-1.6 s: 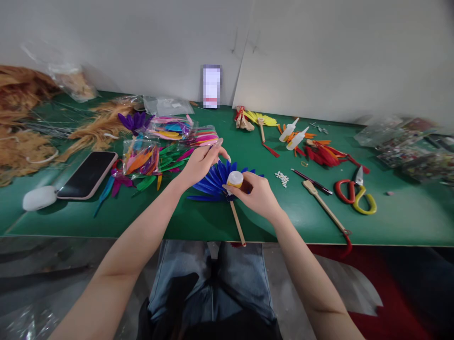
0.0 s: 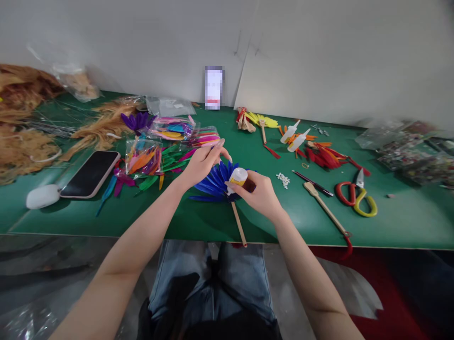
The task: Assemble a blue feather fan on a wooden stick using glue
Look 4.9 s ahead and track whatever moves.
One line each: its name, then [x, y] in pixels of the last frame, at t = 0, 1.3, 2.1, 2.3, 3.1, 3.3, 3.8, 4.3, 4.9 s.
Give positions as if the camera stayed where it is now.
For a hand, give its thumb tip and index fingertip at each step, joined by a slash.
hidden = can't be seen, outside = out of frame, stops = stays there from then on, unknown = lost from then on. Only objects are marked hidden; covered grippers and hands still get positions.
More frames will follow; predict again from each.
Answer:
white glue bottle with yellow label: [237, 179] [241, 179] [277, 166] [292, 164] [333, 139] [325, 104] [282, 151] [275, 155] [269, 159]
single blue feather: hidden hidden hidden hidden [193, 147] [217, 154] [79, 55] [127, 51] [223, 161]
left hand: [224, 142]/[229, 162] [223, 142]/[228, 163] [220, 140]/[227, 158] [219, 139]/[227, 157] [197, 122]/[211, 140] [237, 156]/[242, 156] [148, 67]/[145, 88] [190, 47]/[181, 78] [268, 141]/[254, 174]
right hand: [227, 185]/[240, 190] [232, 184]/[246, 189] [273, 164]/[265, 171] [294, 163]/[283, 164] [333, 147]/[320, 137] [338, 108]/[312, 104] [279, 149]/[278, 145] unknown

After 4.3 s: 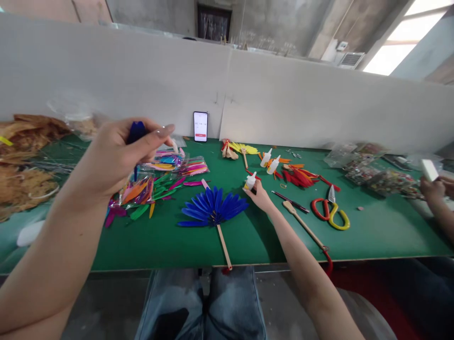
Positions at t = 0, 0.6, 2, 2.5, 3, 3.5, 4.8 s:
single blue feather: [137, 138] [194, 193] [221, 183] [222, 189] [222, 192] [222, 193] [217, 197]
left hand: [172, 133]/[168, 144] [220, 179]/[215, 200] [228, 182]/[219, 189] [229, 189]/[218, 194] [230, 191]/[219, 196] [228, 193]/[218, 196] [228, 190]/[221, 192]

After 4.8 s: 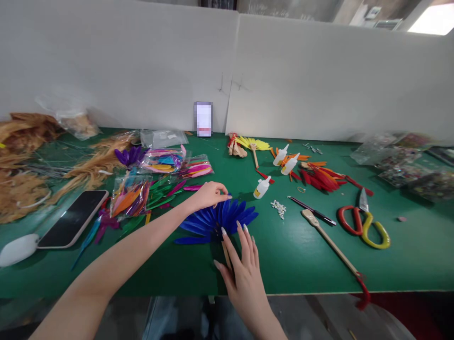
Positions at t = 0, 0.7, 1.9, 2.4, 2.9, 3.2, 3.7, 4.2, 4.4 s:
left hand: [235, 199]/[227, 200] [232, 198]/[230, 199] [235, 198]/[230, 199] [235, 192]/[230, 195] [213, 210]/[220, 189] [217, 263]/[214, 218] [215, 270]/[213, 224] stops

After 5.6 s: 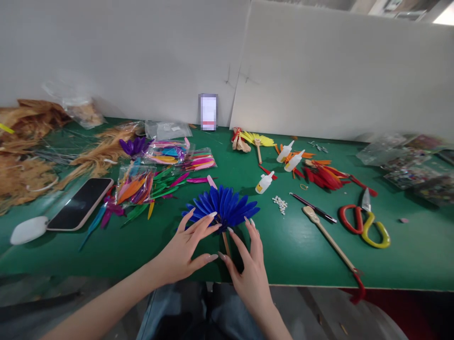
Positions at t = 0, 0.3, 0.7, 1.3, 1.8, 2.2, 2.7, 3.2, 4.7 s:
left hand: [215, 257]/[216, 216] [215, 255]/[217, 216] [216, 255]/[217, 216] [217, 259]/[219, 220] [219, 269]/[223, 225] stops
right hand: [228, 252]/[230, 231] [228, 252]/[229, 231] [229, 253]/[229, 231] [264, 208]/[261, 199] [235, 191]/[235, 195] [235, 192]/[234, 197] [235, 191]/[234, 197] [230, 188]/[232, 194] [240, 195]/[241, 201]

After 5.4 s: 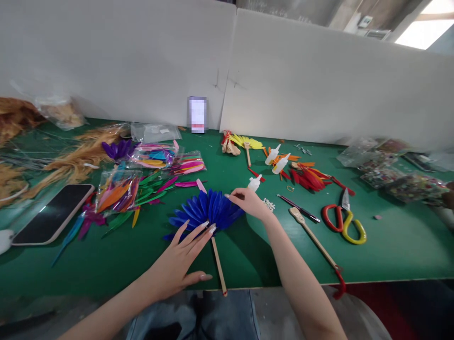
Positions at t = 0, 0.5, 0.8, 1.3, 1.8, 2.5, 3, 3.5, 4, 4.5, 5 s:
right hand: [226, 196]/[230, 204] [234, 204]/[234, 207] [230, 206]/[234, 211] [229, 205]/[233, 210] [228, 205]/[233, 210] [228, 203]/[231, 208] [229, 203]/[231, 205] [231, 195]/[230, 203] [217, 193]/[220, 196] stops

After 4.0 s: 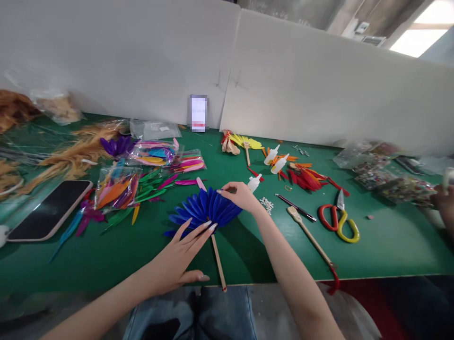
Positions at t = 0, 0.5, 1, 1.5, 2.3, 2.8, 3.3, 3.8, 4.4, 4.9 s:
left hand: [207, 276]/[214, 231] [208, 277]/[214, 230] [206, 278]/[214, 230] [208, 280]/[218, 231] [144, 211]/[189, 192] outside/[223, 240] outside/[233, 292] outside/[225, 299] outside/[207, 287] outside/[215, 287]
right hand: [217, 192]/[220, 195] [221, 192]/[221, 195] [220, 192]/[222, 196] [239, 192]/[236, 188] [239, 265]/[236, 254] [276, 216]/[241, 185] [287, 233]/[238, 194] [297, 257]/[232, 201] [291, 258]/[233, 198] [305, 279]/[242, 206]

